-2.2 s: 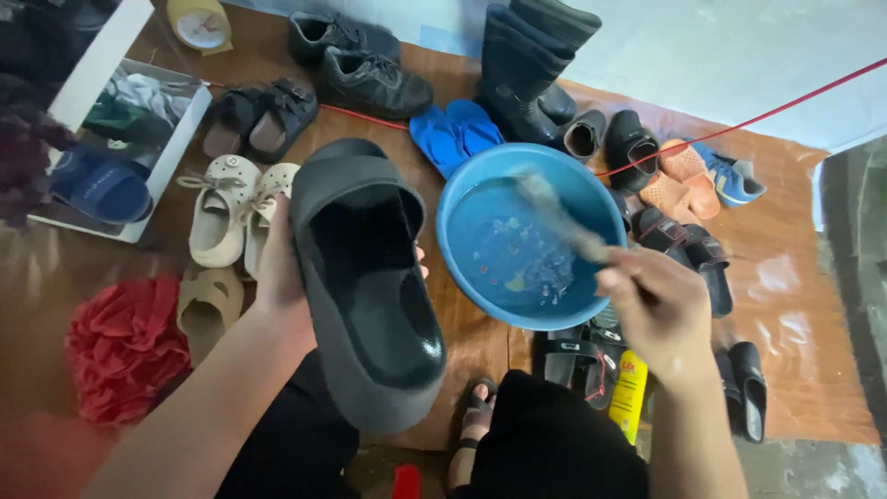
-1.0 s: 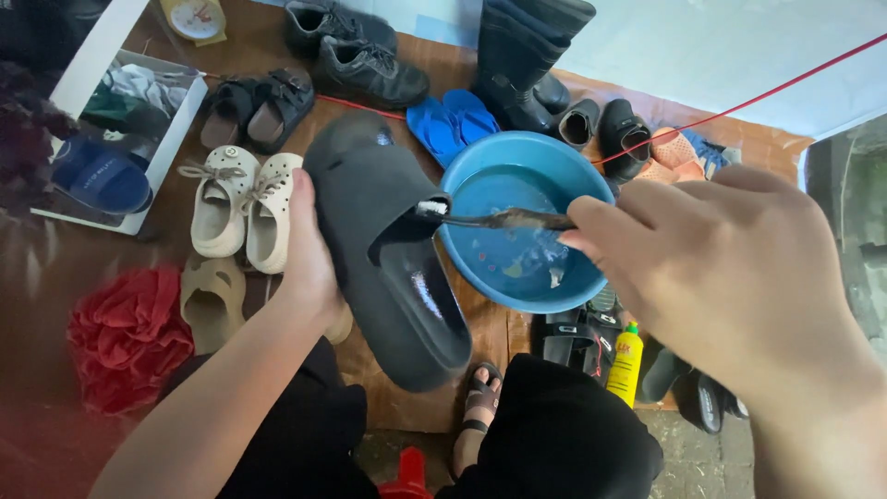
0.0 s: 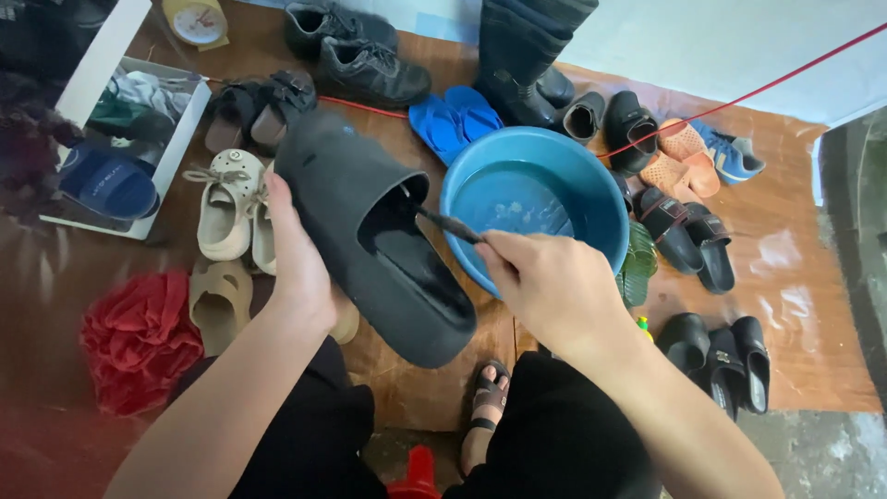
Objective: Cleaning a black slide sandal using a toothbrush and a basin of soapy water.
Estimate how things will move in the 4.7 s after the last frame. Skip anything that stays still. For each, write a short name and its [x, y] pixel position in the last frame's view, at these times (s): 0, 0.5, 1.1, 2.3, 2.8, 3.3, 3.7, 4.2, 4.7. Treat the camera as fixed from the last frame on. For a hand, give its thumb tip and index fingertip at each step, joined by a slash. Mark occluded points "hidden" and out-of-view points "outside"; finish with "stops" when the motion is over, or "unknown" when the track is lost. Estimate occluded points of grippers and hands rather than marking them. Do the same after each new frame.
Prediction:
black slide sandal: [374, 238] [384, 240] [382, 241] [366, 239] [350, 220] [340, 213] [332, 207] [332, 215] [325, 210]
toothbrush: [452, 226] [463, 215] [459, 231] [435, 210] [451, 204] [450, 198] [442, 187] [445, 182] [393, 185]
left hand: [261, 159]/[319, 176] [269, 160]/[337, 172] [293, 188]/[361, 175] [292, 185]/[361, 178] [283, 186]/[350, 181] [286, 196]/[351, 193] [283, 200]/[347, 196] [283, 180]/[342, 180] [280, 179]/[339, 177]
right hand: [485, 251]/[477, 247] [496, 243]/[489, 219] [507, 259]/[490, 223] [471, 232]/[475, 197] [483, 226]/[498, 240] [466, 219]/[486, 242] [473, 201]/[472, 249] [469, 193]/[481, 217] [435, 191]/[427, 165]

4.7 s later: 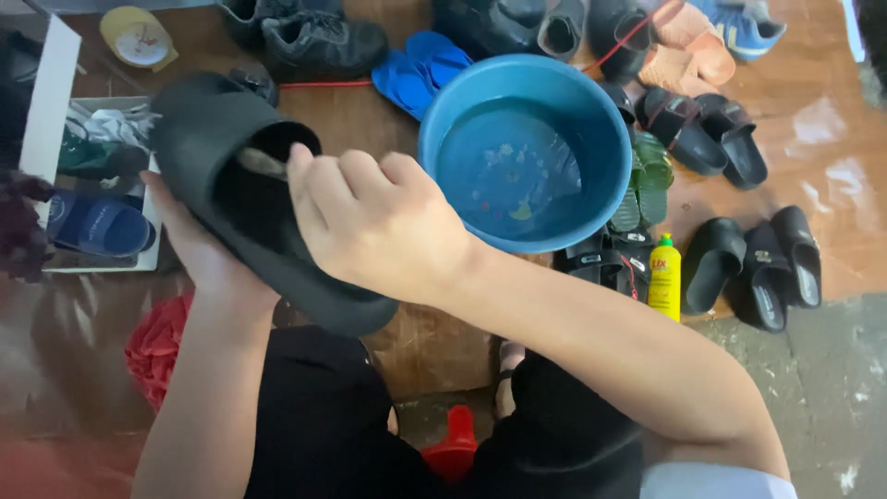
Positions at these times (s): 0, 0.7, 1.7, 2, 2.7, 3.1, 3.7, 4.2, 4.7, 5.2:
black slide sandal: [256, 201] [270, 209] [339, 268] [371, 291] [395, 314] [391, 314] [372, 296] [311, 304] [328, 302] [352, 308]
toothbrush: [263, 164] [267, 220] [454, 194] [452, 236] [435, 268] [458, 238] [480, 227] [471, 249] [478, 254] [451, 276]
left hand: [189, 180]/[266, 161] [160, 179]/[238, 150] [237, 198]/[300, 193] [296, 223]/[335, 232] [324, 243]/[369, 262] [318, 248]/[362, 264] [293, 267]/[334, 259] [239, 301]/[308, 308] [290, 306]/[334, 242] [304, 307]/[369, 275]
right hand: [323, 158]/[295, 130] [316, 214]/[312, 209] [500, 213]/[508, 191] [503, 238]/[490, 200] [484, 267]/[484, 228] [509, 252]/[512, 205] [528, 243]/[536, 203] [523, 253]/[528, 225] [537, 246]/[533, 225] [484, 259]/[483, 229]

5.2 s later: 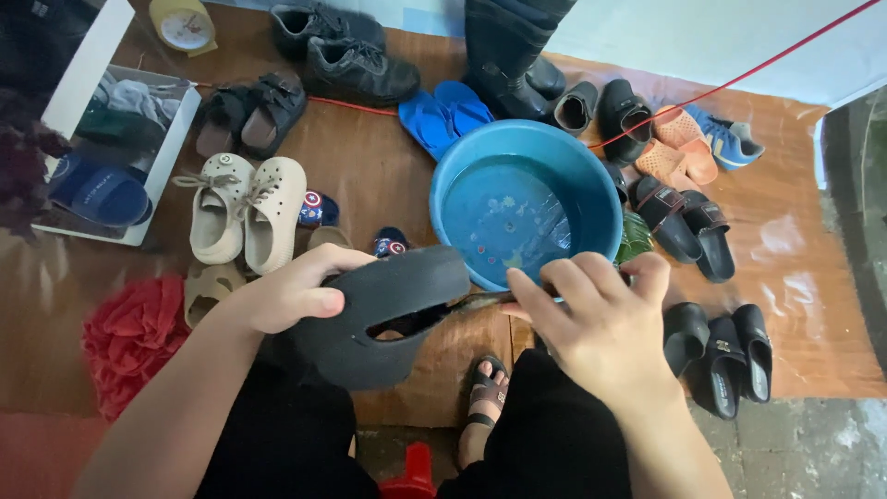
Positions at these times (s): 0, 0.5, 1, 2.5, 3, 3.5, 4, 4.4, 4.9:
black slide sandal: [377, 316] [375, 310] [384, 310] [381, 306] [375, 311] [383, 296] [389, 268] [384, 250] [398, 262]
toothbrush: [478, 302] [510, 284] [477, 279] [504, 277] [514, 286] [555, 272] [520, 227] [460, 269] [496, 224]
left hand: [340, 306]/[393, 290] [319, 272]/[366, 263] [320, 260]/[362, 254] [331, 263]/[375, 274] [345, 293]/[378, 296] [347, 300]/[403, 252] [364, 314]/[392, 215] [378, 305]/[374, 203] [388, 335]/[390, 211]
right hand: [510, 292]/[515, 265] [558, 277]/[580, 251] [522, 288]/[532, 264] [550, 285]/[561, 265] [556, 284]/[567, 269] [597, 280]/[612, 272] [559, 276]/[544, 282] [501, 307]/[501, 302] [529, 271]/[516, 284]

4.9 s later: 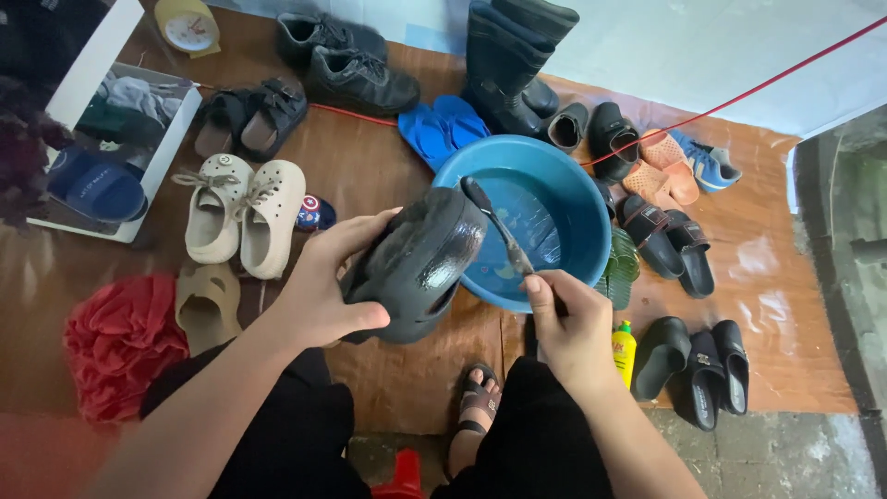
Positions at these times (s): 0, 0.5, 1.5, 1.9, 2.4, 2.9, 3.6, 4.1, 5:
black slide sandal: [413, 266] [390, 245] [343, 227] [340, 230] [327, 230] [332, 226] [375, 263] [379, 278] [386, 270]
toothbrush: [504, 233] [452, 289] [484, 267] [504, 265] [523, 247] [547, 230] [433, 256] [428, 320] [463, 320]
left hand: [404, 337]/[404, 217] [375, 256]/[377, 210] [357, 192]/[328, 197] [325, 189]/[325, 197] [255, 194]/[300, 184] [278, 191]/[294, 182] [321, 212]/[350, 216] [322, 237]/[359, 238] [326, 245]/[370, 242]
right hand: [536, 279]/[521, 291] [498, 313]/[505, 308] [511, 276]/[507, 280] [524, 270]/[532, 278] [541, 263]/[556, 283] [561, 237]/[569, 255] [470, 277]/[493, 278] [464, 327]/[493, 312] [492, 329]/[517, 323]

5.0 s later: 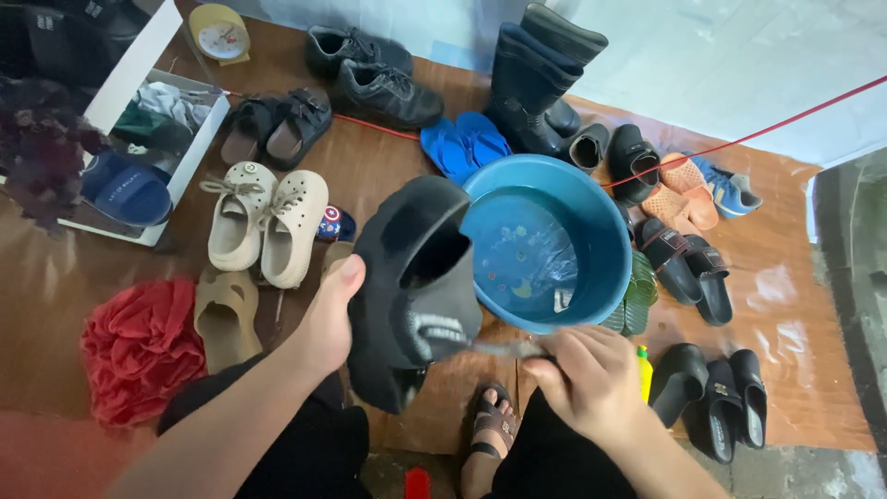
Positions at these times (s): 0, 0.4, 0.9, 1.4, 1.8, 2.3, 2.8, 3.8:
black slide sandal: [410, 291] [404, 276] [391, 264] [388, 265] [386, 268] [384, 273] [378, 278] [352, 314]
toothbrush: [488, 347] [445, 332] [436, 300] [452, 286] [469, 275] [473, 274] [472, 273] [474, 282]
left hand: [352, 264]/[395, 262] [334, 266]/[382, 240] [313, 259]/[351, 227] [308, 262]/[352, 224] [305, 268]/[344, 241] [297, 265]/[345, 259] [382, 290]/[338, 248] [287, 225]/[358, 207]
right hand: [518, 358]/[543, 352] [486, 361]/[495, 363] [479, 339]/[489, 350] [487, 329]/[492, 344] [499, 320]/[507, 343] [505, 317]/[512, 346] [505, 319]/[513, 351] [508, 330]/[512, 355]

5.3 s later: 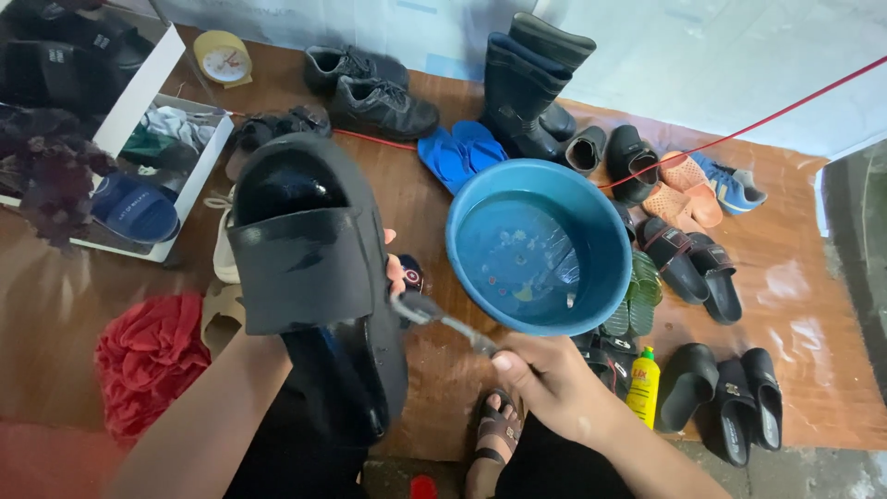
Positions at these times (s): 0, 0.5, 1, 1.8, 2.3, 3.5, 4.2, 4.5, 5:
black slide sandal: [316, 284] [321, 265] [308, 269] [324, 261] [332, 258] [360, 246] [369, 245] [363, 241] [357, 238]
toothbrush: [450, 324] [458, 280] [412, 335] [424, 311] [434, 303] [405, 322] [406, 338] [397, 342] [433, 296]
left hand: [256, 210]/[380, 208] [239, 203]/[364, 199] [244, 199]/[361, 187] [239, 206]/[339, 178] [254, 227]/[294, 215] [269, 223]/[325, 199] [295, 222]/[333, 199] [290, 222]/[330, 199] [279, 225]/[322, 203]
right hand: [498, 359]/[507, 384] [487, 335]/[486, 364] [439, 388]/[439, 419] [447, 368]/[446, 403] [453, 368]/[452, 401] [435, 378]/[448, 400] [430, 374]/[450, 388] [425, 377]/[444, 387] [467, 343]/[481, 358]

